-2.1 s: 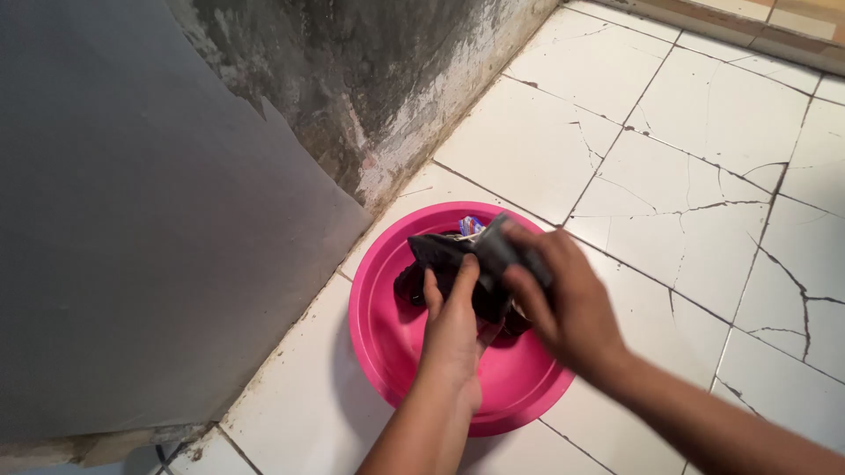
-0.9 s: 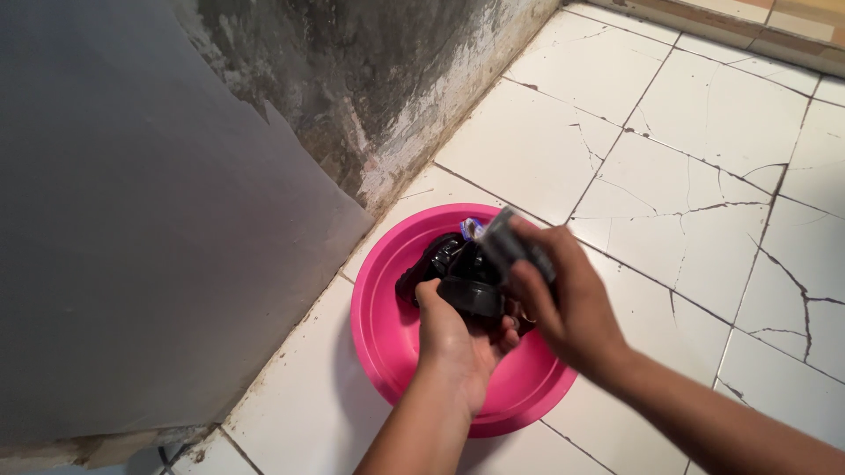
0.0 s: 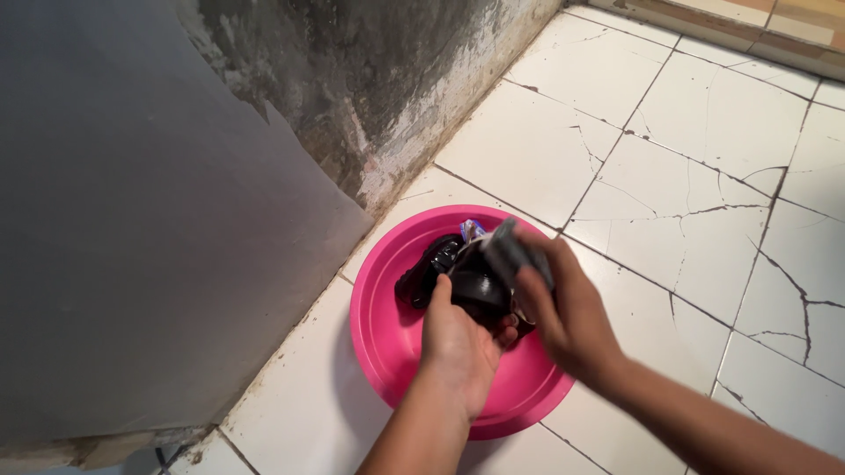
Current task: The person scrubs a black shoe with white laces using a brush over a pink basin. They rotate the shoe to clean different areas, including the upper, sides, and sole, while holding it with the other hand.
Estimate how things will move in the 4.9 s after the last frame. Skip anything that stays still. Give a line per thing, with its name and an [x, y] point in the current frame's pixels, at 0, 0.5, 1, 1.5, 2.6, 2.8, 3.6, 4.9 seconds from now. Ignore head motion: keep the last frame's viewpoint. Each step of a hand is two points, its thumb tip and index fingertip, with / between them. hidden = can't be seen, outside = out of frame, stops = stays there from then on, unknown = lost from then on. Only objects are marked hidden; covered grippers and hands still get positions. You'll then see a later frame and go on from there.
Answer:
black shoe with white laces: [478, 284] [478, 301] [471, 270] [476, 272] [468, 267] [451, 254] [454, 248] [483, 288]
gray scrub brush: [516, 259] [486, 273] [518, 245] [512, 243] [525, 248] [496, 279] [494, 279] [513, 269]
left hand: [440, 275]/[499, 274] [442, 266]/[490, 280] [456, 261]/[416, 254] [457, 257]/[427, 243] [446, 254]/[409, 242] [449, 252]/[411, 242] [451, 259]/[430, 228] [467, 277]/[451, 252]
right hand: [519, 268]/[513, 234] [498, 294]/[494, 246] [515, 270]/[516, 226] [513, 258]/[505, 220] [516, 264]/[515, 223] [506, 296]/[502, 251] [498, 295]/[493, 247] [517, 280]/[506, 243]

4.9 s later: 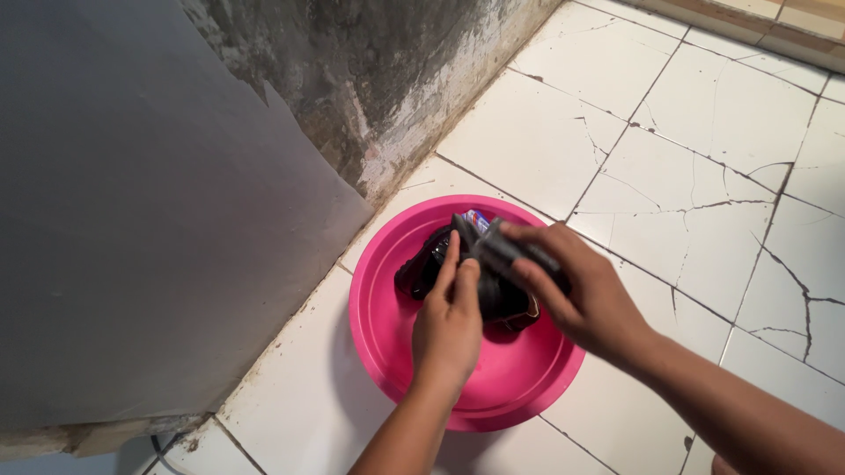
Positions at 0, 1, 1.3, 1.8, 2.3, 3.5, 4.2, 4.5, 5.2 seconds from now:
black shoe with white laces: [486, 280] [446, 246] [479, 282] [476, 302] [479, 289] [483, 302] [486, 303] [474, 303] [447, 265]
gray scrub brush: [518, 260] [491, 275] [509, 247] [489, 275] [503, 255] [508, 273] [510, 271] [500, 275] [512, 257]
left hand: [470, 268]/[454, 243] [446, 254]/[418, 250] [446, 252]/[476, 265] [440, 254]/[487, 278] [449, 253]/[488, 274] [464, 267]/[481, 243] [474, 283]/[467, 252] [462, 282]/[460, 253] [410, 269]/[412, 241]
right hand: [522, 271]/[511, 233] [499, 295]/[497, 247] [504, 266]/[508, 221] [498, 292]/[496, 242] [509, 278]/[508, 232] [510, 300]/[502, 254] [505, 271]/[501, 243] [500, 279]/[494, 243] [504, 279]/[506, 257]

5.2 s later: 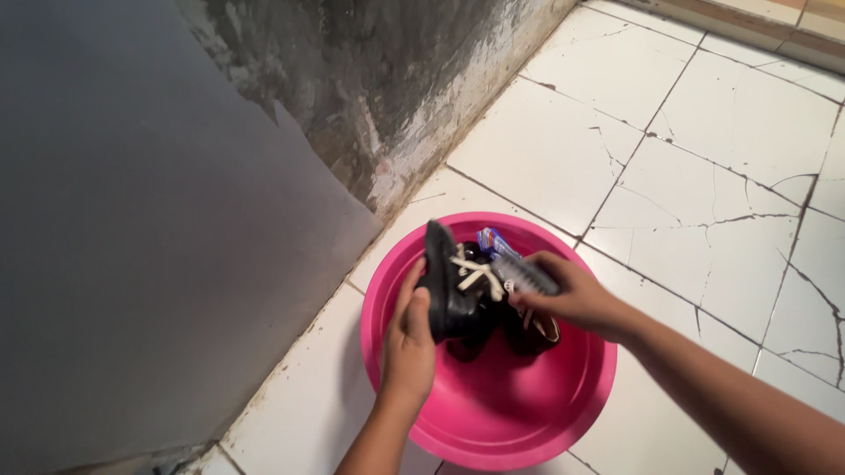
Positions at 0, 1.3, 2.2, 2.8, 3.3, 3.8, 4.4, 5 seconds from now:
black shoe with white laces: [457, 285] [457, 280] [481, 302] [476, 309] [463, 295] [437, 294] [455, 323] [469, 316]
gray scrub brush: [524, 274] [504, 322] hidden hidden hidden hidden [460, 284] [482, 280]
blue and white plastic packet: [495, 244] [506, 274] [483, 285] [481, 285] [510, 271] [541, 303] stops
left hand: [419, 290]/[420, 260] [439, 297]/[432, 256] [454, 296]/[470, 276] [442, 301]/[472, 278] [420, 296]/[445, 276] [400, 299]/[414, 278] [432, 303]/[440, 290] [441, 297]/[453, 298]
right hand: [516, 298]/[517, 274] [501, 279]/[502, 259] [514, 273]/[511, 259] [518, 257]/[515, 252] [532, 244]/[541, 241] [501, 354]/[482, 311] [486, 317]/[463, 261] [505, 296]/[484, 266]

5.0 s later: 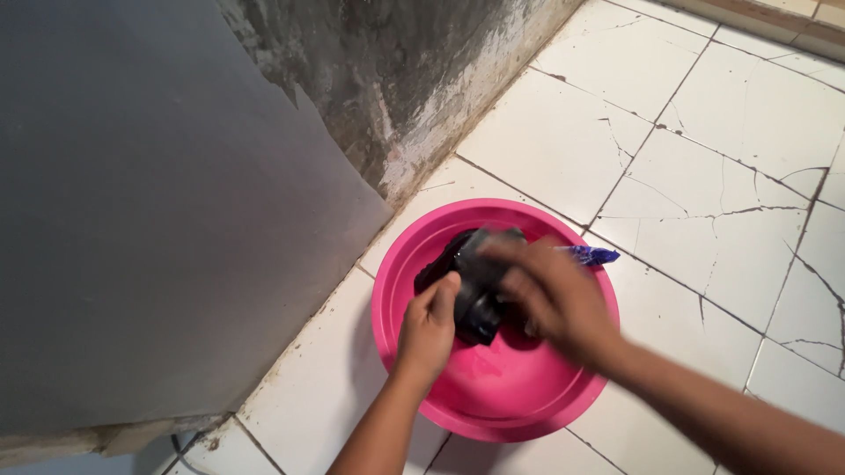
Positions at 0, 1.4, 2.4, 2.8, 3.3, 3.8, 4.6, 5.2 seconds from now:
black shoe with white laces: [478, 297] [491, 280] [468, 266] [469, 272] [462, 297] [455, 299] [462, 302] [465, 292]
gray scrub brush: [491, 261] [528, 230] [514, 222] [515, 226] [478, 265] [475, 270] [474, 267] [490, 253]
left hand: [451, 277]/[462, 279] [457, 264]/[469, 262] [427, 242]/[445, 263] [430, 239]/[449, 273] [422, 242]/[450, 280] [418, 250]/[448, 282] [425, 256]/[454, 285] [427, 258]/[451, 277]
right hand: [514, 276]/[494, 247] [540, 246]/[527, 216] [524, 238]/[519, 198] [527, 243]/[512, 203] [494, 285]/[485, 240] [489, 289]/[479, 246] [490, 282]/[479, 247] [497, 266]/[491, 227]

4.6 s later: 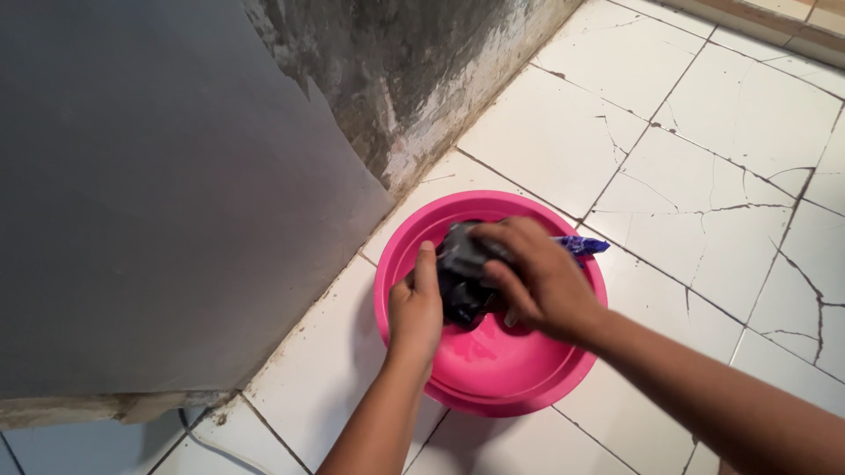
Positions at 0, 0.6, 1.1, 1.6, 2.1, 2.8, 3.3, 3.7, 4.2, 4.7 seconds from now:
black shoe with white laces: [462, 288] [466, 278] [459, 294] [460, 289] [475, 275] [481, 286] [482, 283] [486, 286] [480, 295] [476, 297]
gray scrub brush: [475, 253] [491, 240] [463, 263] [471, 253] [517, 224] [507, 236] [528, 228] [535, 230] [496, 261] [497, 265]
left hand: [428, 242]/[455, 272] [429, 245]/[452, 265] [425, 243]/[454, 264] [426, 244]/[453, 274] [439, 247]/[459, 258] [459, 256]/[472, 273] [452, 265]/[462, 270] [458, 267]/[469, 267] [458, 263]/[472, 264] [457, 271]/[470, 277]
right hand: [490, 267]/[480, 234] [498, 252]/[492, 214] [475, 277]/[470, 235] [479, 271]/[470, 233] [513, 233]/[515, 207] [503, 248]/[508, 211] [522, 243]/[525, 215] [530, 248]/[530, 220] [507, 280]/[508, 237] [505, 285]/[506, 241]

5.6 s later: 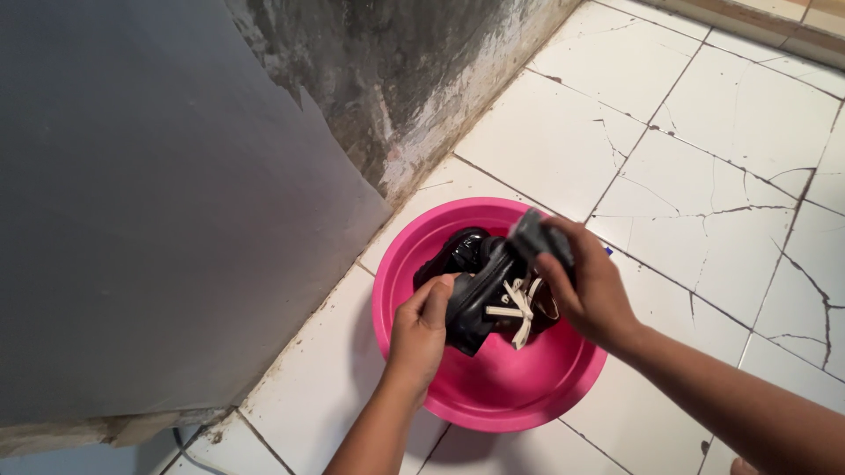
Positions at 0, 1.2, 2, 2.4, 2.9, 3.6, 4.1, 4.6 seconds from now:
gray scrub brush: [543, 243] [548, 236] [540, 238] [543, 236] [521, 247] [535, 227] [512, 236] [502, 261]
left hand: [445, 281]/[465, 284] [457, 281]/[474, 279] [453, 279]/[471, 279] [457, 281]/[477, 284] [452, 277]/[470, 279] [451, 278]/[467, 277] [445, 269]/[459, 268] [444, 265]/[465, 264]
right hand: [536, 265]/[542, 228] [541, 258]/[550, 230] [535, 255]/[544, 223] [535, 258]/[546, 224] [528, 268]/[533, 230] [530, 242]/[539, 213] [512, 249]/[517, 211] [510, 277]/[511, 233]

